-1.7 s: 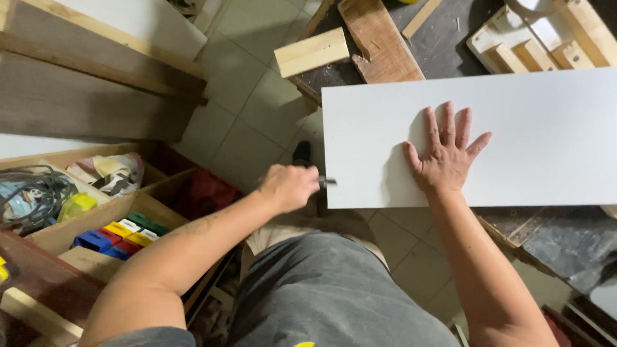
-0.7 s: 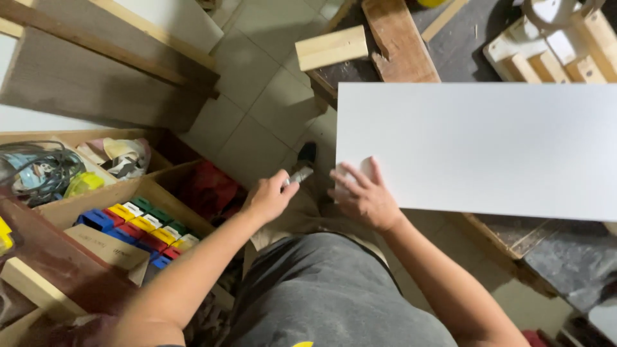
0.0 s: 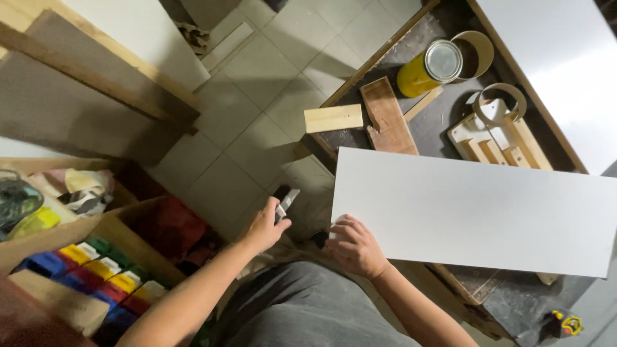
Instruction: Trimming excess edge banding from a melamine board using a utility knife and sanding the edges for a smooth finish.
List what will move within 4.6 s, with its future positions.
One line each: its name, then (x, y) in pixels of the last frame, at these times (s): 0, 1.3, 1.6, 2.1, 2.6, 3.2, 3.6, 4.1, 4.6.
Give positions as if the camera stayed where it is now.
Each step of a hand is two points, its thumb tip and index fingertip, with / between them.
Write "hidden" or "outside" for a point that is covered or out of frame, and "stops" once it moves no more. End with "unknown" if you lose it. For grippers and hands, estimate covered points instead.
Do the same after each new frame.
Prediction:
white melamine board: (472, 214) (431, 169) (416, 160) (406, 156) (409, 160) (408, 160) (408, 159) (408, 160) (431, 165)
utility knife: (281, 208) (287, 158) (287, 166) (301, 156) (310, 164) (309, 162) (309, 159) (312, 162) (286, 169)
left hand: (291, 221)/(280, 206) (297, 159)/(291, 160) (295, 164)/(287, 172) (307, 154)/(293, 163) (312, 162)/(302, 176) (311, 160)/(303, 176) (311, 154)/(302, 171) (313, 158)/(304, 176) (298, 177)/(291, 179)
right hand: (327, 248)/(328, 244) (330, 161)/(338, 147) (322, 169)/(324, 157) (325, 168)/(324, 155) (324, 170)/(323, 158) (321, 170)/(325, 162) (322, 168)/(324, 160) (322, 168)/(323, 162) (320, 161)/(321, 161)

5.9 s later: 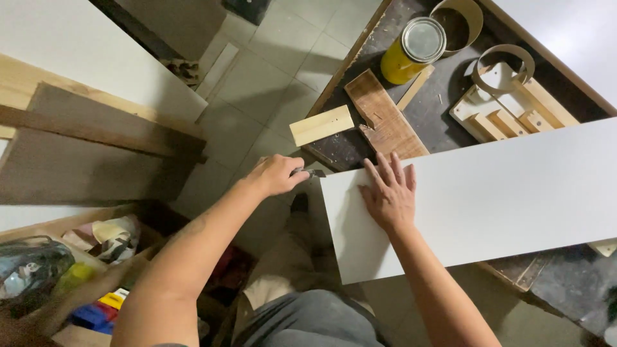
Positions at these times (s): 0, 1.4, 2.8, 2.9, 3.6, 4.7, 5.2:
white melamine board: (492, 198) (486, 197) (487, 197) (490, 199) (521, 217) (492, 194) outside
utility knife: (304, 173) (319, 197) (324, 288) (331, 297) (338, 242) (432, 142) (432, 142)
left hand: (307, 172)/(291, 177) (319, 198)/(306, 196) (326, 285)/(311, 282) (332, 294)/(316, 292) (325, 223)/(308, 209) (464, 153)/(436, 149) outside/(607, 118)
right hand: (361, 187)/(365, 159) (362, 184)/(365, 159) (349, 287)/(340, 281) (347, 287)/(343, 285) (357, 303)/(363, 302) (553, 243)/(522, 229) outside

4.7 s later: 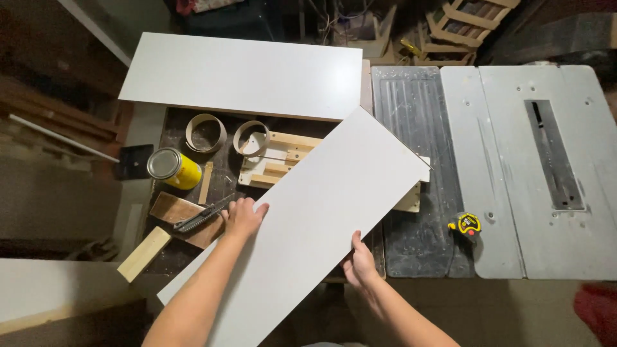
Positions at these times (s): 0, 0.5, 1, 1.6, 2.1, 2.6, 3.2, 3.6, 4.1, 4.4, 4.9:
white melamine board: (304, 220) (299, 183) (134, 220) (321, 277) (347, 267) (332, 266) (258, 287) (158, 305) (214, 286) (209, 282) (222, 280)
utility knife: (201, 217) (201, 217) (201, 217) (201, 217) (201, 217) (201, 217) (181, 226) (200, 217) (133, 234) (37, 261) (24, 276)
left hand: (266, 204)/(253, 211) (203, 168)/(185, 184) (157, 246)/(182, 194) (244, 262)/(267, 234) (308, 253)/(332, 241) (332, 282)/(328, 284) (187, 232)/(182, 224) (202, 218)/(204, 217) (138, 231)/(156, 214) (64, 254)/(80, 248) (54, 274)/(55, 281)
right hand: (357, 231)/(342, 231) (384, 168)/(353, 151) (107, 308)/(179, 217) (268, 312)/(265, 299) (276, 300)/(278, 285) (289, 271)/(292, 255) (201, 278)/(203, 269) (106, 294)/(82, 284) (143, 293)/(93, 280) (117, 290)/(103, 279) (109, 295)/(101, 270)

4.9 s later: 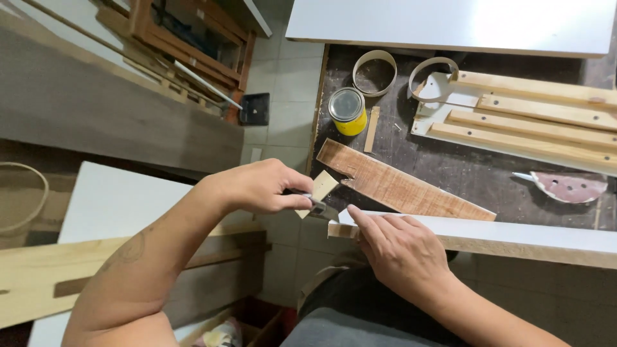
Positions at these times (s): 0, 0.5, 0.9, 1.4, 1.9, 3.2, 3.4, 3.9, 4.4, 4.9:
white melamine board: (516, 241) (518, 245) (517, 244) (513, 238) (506, 228) (519, 235) (522, 228) (510, 242) (506, 238) (503, 237)
utility knife: (311, 203) (328, 204) (326, 201) (319, 197) (309, 195) (302, 223) (288, 244) (268, 220) (296, 192) (295, 188)
left hand: (309, 204)/(305, 211) (322, 210)/(296, 207) (320, 211)/(293, 197) (321, 212)/(294, 201) (321, 213)/(293, 206) (313, 228)/(287, 229) (305, 245)/(288, 247) (293, 214)/(275, 221) (325, 193)/(311, 192) (325, 192)/(304, 193)
right hand: (358, 232)/(352, 207) (368, 238)/(342, 215) (373, 241)/(340, 215) (373, 240)/(339, 215) (371, 233)/(337, 211) (361, 231)/(340, 209) (372, 209)/(348, 188) (381, 217)/(337, 198) (366, 207)/(342, 184) (367, 207)/(339, 182)

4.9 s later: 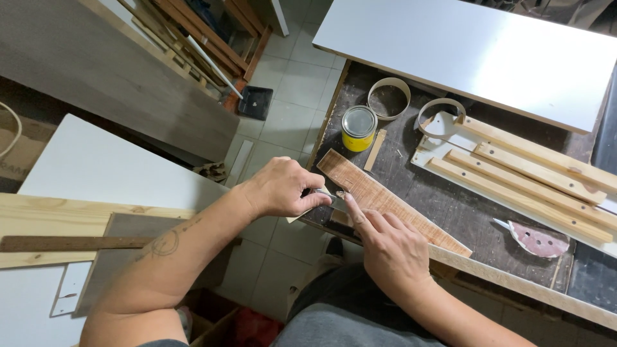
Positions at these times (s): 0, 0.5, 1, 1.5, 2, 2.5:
right hand: (369, 223)/(348, 194) (373, 226)/(347, 196) (368, 223)/(346, 196) (370, 227)/(344, 198) (375, 231)/(342, 202) (376, 236)/(338, 207)

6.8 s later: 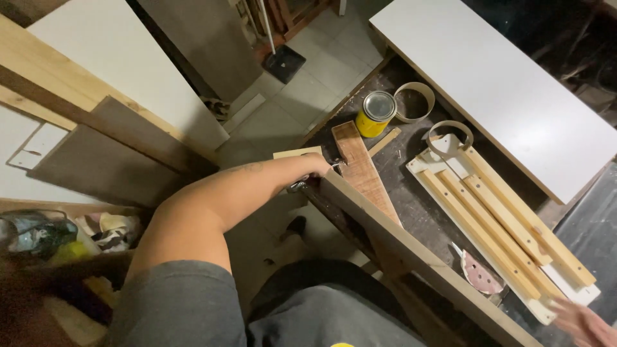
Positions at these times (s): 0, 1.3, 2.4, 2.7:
white melamine board: (439, 275) (432, 250) (446, 256) (445, 256)
utility knife: (307, 178) (290, 150) (305, 149) (308, 145)
left hand: (331, 180)/(321, 180) (300, 165)/(317, 141) (308, 162)/(328, 139) (316, 159)/(333, 139)

